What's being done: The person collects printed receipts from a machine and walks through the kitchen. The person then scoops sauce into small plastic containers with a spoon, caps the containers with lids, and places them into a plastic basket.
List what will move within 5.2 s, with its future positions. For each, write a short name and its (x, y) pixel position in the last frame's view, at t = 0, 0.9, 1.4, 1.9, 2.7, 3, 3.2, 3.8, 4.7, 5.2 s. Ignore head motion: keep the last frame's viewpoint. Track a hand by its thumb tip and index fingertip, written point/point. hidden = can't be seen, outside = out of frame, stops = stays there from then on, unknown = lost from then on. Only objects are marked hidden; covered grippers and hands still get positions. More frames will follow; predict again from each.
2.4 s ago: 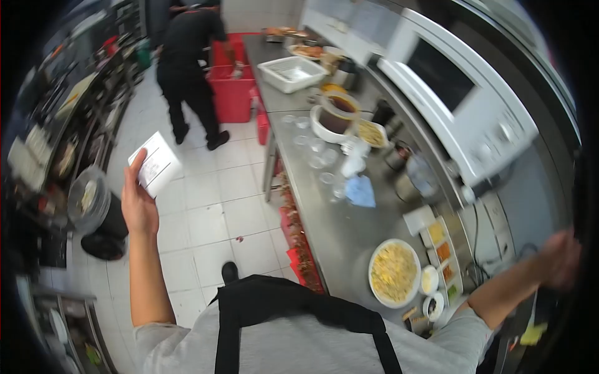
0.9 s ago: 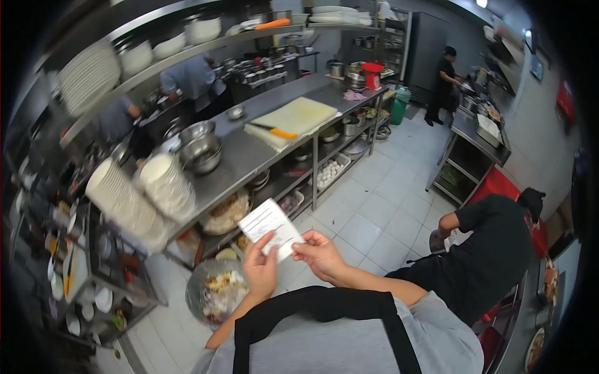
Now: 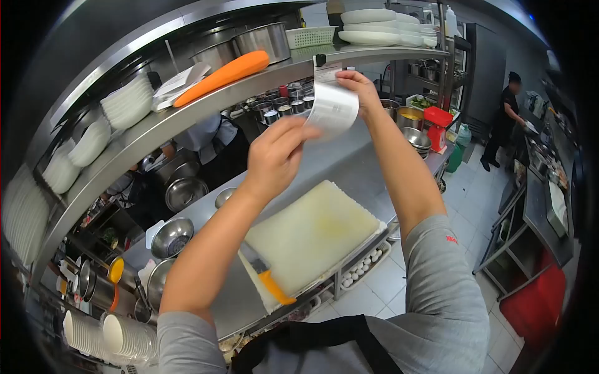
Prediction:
printed paper receipt: (332, 105) (336, 80) hidden hidden hidden hidden hidden hidden hidden hidden
left hand: (298, 140)/(317, 128) (351, 128)/(333, 90) outside unknown
right hand: (338, 80)/(337, 73) (382, 124)/(383, 118) outside outside unknown

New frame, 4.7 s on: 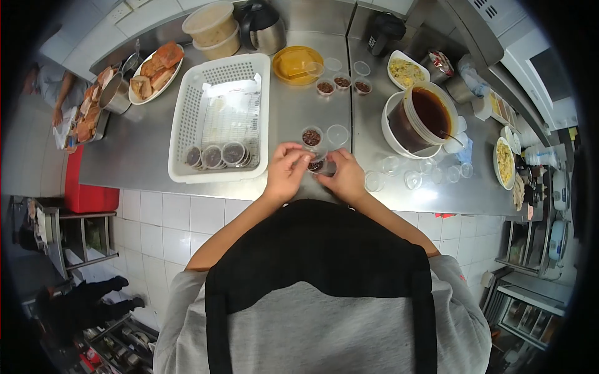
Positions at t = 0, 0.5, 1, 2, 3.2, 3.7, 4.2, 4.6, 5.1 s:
small plastic sauce cup: (316, 165) (317, 166) (316, 167) (230, 111) (247, 137) stops
small plastic sauce cup: (312, 137) (312, 137) (312, 137) (312, 137) (303, 132) (305, 169) (308, 167) (312, 158) (315, 159)
left hand: (307, 159)/(310, 154) (312, 166)/(307, 158) (316, 166)/(311, 159) (222, 104)/(222, 103) (302, 131)/(301, 120) (304, 151)/(301, 129) (309, 180)/(303, 140) (314, 163)/(306, 139) (310, 153)/(307, 144)
right hand: (320, 176)/(327, 156) (321, 164)/(326, 160) (321, 165)/(326, 161) (351, 148)/(345, 151) (335, 138)/(329, 133) (322, 143)/(317, 139) (331, 134)/(320, 136) (320, 158)/(317, 148) (318, 152)/(318, 148)

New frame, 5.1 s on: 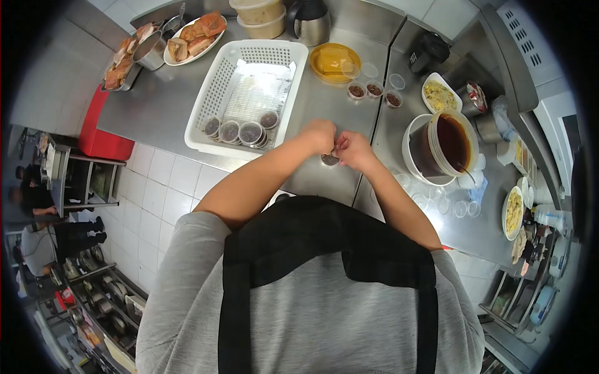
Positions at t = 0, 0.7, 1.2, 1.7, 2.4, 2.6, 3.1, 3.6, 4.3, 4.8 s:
small plastic sauce cup: (329, 158) (264, 113) stops
small plastic sauce cup: (356, 92) (352, 92) (342, 145) (345, 148) (339, 150) (339, 144) (322, 119) (314, 106) stops
small plastic sauce cup: (374, 90) (374, 90) (374, 90) (374, 90) (374, 90) (374, 90) (373, 89) (360, 143) (345, 149) (343, 150)
left hand: (326, 151)/(326, 142) (251, 105)/(255, 105) (262, 101)/(260, 99) (343, 119)/(343, 122) (337, 148)/(338, 136) (337, 139)/(339, 127) (323, 107)/(325, 97) (345, 101)/(342, 102) (342, 146)/(344, 136) (340, 151)/(339, 140)
right hand: (334, 152)/(335, 148) (355, 99)/(357, 99) (347, 159)/(349, 149) (340, 158)/(353, 140) (343, 146)/(345, 142) (345, 141)/(347, 136) (371, 101)/(372, 95) (363, 154)/(365, 152) (353, 147)/(357, 144) (350, 147)/(352, 143)

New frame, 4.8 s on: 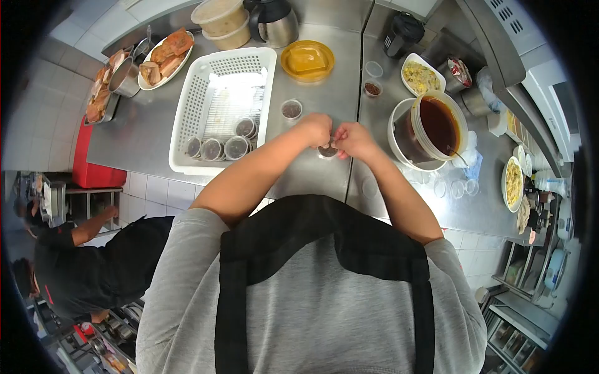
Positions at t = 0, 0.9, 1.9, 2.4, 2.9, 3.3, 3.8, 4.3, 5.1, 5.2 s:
small plastic sauce cup: (291, 110) (291, 110) (291, 110) (291, 110) (291, 110) (291, 110) (287, 108) (229, 80) (196, 122) (201, 133)
small plastic sauce cup: (328, 150) (315, 158) (315, 158) (315, 158) (315, 158) (309, 160) (239, 126) (220, 129) hidden hidden
small plastic sauce cup: (372, 89) (341, 116) (339, 119) (334, 121) (232, 124) (241, 126) (242, 131) hidden hidden hidden
left hand: (325, 150)/(322, 140) (338, 92)/(338, 98) (334, 118)/(331, 110) (318, 107)/(319, 90) (210, 110)/(216, 107) (238, 123)/(237, 118) (231, 118)/(231, 115) (164, 125)/(162, 118) (171, 139)/(173, 130) (178, 135)/(181, 127)
right hand: (333, 145)/(335, 141) (335, 123)/(353, 100) (343, 113)/(344, 110) (331, 126)/(334, 115) (242, 133)/(236, 125) (302, 173)/(300, 161) (285, 117)/(285, 106) (227, 99)/(221, 77) (194, 120)/(183, 111) (212, 133)/(194, 125)

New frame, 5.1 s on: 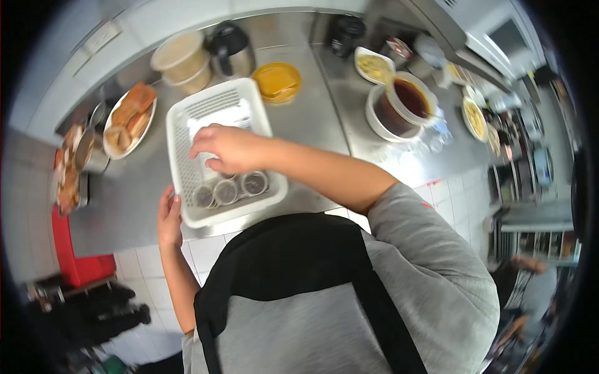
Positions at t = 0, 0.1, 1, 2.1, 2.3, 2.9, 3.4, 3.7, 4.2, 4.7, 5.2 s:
white plastic basket: (225, 151) (223, 152) (209, 138) stops
small plastic sauce cup: (213, 165) (237, 170) hidden hidden hidden hidden hidden hidden hidden hidden hidden
small clear plastic cup: hidden hidden (459, 145) hidden hidden (495, 184) hidden hidden hidden hidden hidden
small clear plastic cup: hidden hidden hidden hidden hidden hidden hidden (480, 160) (479, 198) (463, 250) (440, 220)
blue cloth: (439, 120) (439, 120) (439, 120) (439, 120) (445, 118) (424, 106) (436, 111) stops
left hand: (177, 197)/(172, 187) (182, 191)/(180, 181) (337, 169)/(340, 149) (473, 190)/(478, 176) (469, 144)/(470, 131) (437, 116)/(438, 115) (473, 133)/(475, 125) (480, 161)/(480, 156) (479, 194)/(480, 196) (464, 244)/(462, 241) (441, 214)/(439, 211)
right hand: (211, 164)/(195, 157) (246, 168)/(229, 163) (461, 148)/(463, 140) (460, 224)/(461, 216) (470, 234)/(470, 229) (494, 186)/(494, 181) (515, 155)/(514, 154) (522, 147)/(522, 144) (499, 167)/(499, 165) (462, 180)/(464, 176) (462, 161)/(465, 148)

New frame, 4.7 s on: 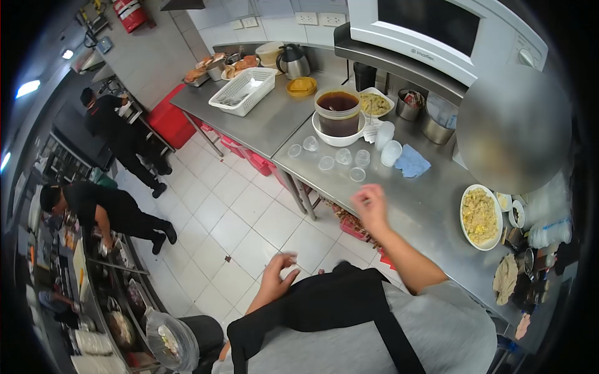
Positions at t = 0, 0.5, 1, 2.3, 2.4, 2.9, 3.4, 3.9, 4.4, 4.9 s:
small clear plastic cup: (289, 271) (263, 165) (263, 116) (295, 71) (293, 71) (288, 75) (298, 72) (306, 74) (314, 82) (316, 86)
long metal spoon: (365, 97) (365, 97) (354, 93) (341, 92) (343, 91) (358, 114) (372, 108) (367, 116) (382, 98) (322, 78)
left hand: (298, 271)/(295, 257) (272, 167)/(266, 156) (269, 121)/(266, 113) (294, 79)/(297, 63) (291, 79)/(294, 62) (288, 83)/(292, 65) (297, 81)/(302, 61) (305, 82)/(310, 63) (313, 90)/(320, 66) (314, 93)/(318, 68)
right hand: (352, 201)/(357, 198) (313, 131)/(320, 120) (338, 81)/(341, 80) (331, 76)/(335, 79) (328, 78)/(333, 79) (360, 98)/(362, 103) (371, 88)/(372, 96) (370, 96)/(369, 103) (380, 73)/(379, 81) (293, 61)/(293, 59)

